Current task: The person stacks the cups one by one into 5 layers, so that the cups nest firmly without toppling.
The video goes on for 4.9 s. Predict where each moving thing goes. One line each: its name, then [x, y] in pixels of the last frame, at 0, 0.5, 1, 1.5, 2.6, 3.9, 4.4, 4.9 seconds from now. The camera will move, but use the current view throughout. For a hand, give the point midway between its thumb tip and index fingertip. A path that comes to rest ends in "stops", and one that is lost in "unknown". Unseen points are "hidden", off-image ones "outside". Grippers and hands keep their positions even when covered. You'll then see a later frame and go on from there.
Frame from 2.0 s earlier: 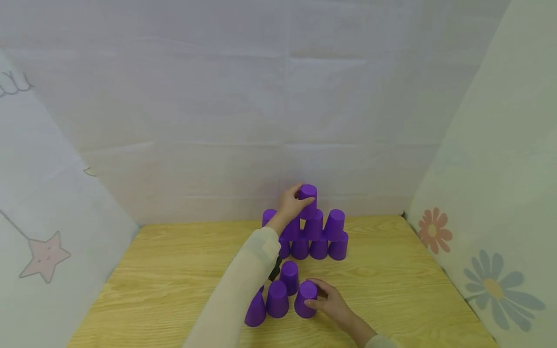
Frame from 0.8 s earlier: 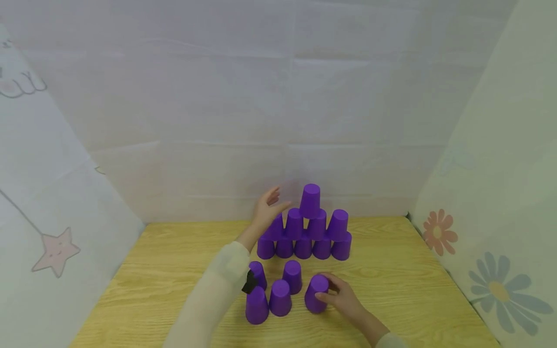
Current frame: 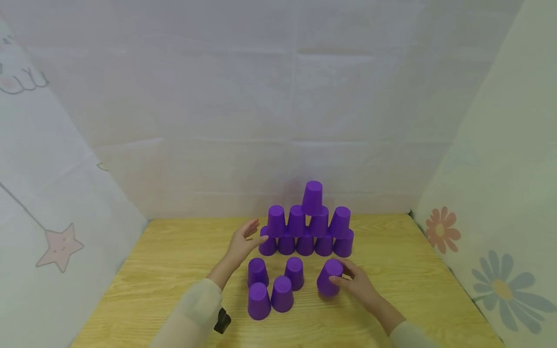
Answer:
purple plastic cup: [330, 277] [335, 260] [339, 235] [343, 213] [339, 200] hidden [335, 199] [335, 199]
purple plastic cup: [258, 273] [258, 273] [258, 273] [258, 273] [260, 274] [255, 269] [251, 250] [252, 228]
left hand: [256, 228] [248, 250] [248, 264] [251, 269] [253, 271] [249, 262] [245, 244] [246, 222]
right hand: [323, 268] [328, 252] [333, 225] [336, 204] [331, 190] unknown

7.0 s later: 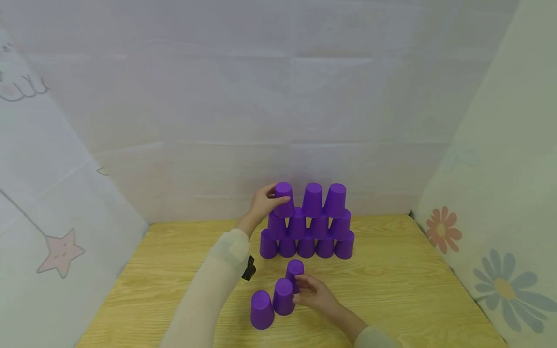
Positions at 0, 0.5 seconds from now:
right hand: [288, 288] [278, 293]

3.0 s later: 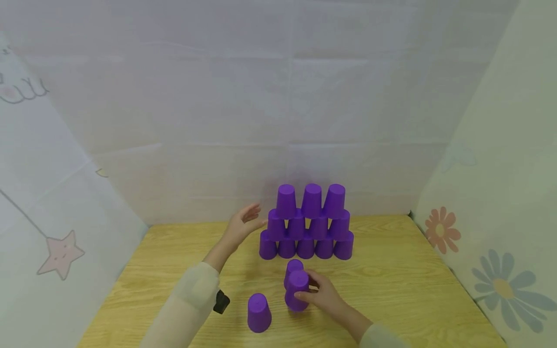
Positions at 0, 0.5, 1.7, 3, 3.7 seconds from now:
purple plastic cup: [298, 291] [310, 276] [336, 239] [335, 198] [335, 181]
left hand: [255, 213] [250, 234] [254, 299] [255, 310] [255, 312]
right hand: [287, 283] [299, 269] [328, 232] [327, 192] [326, 175]

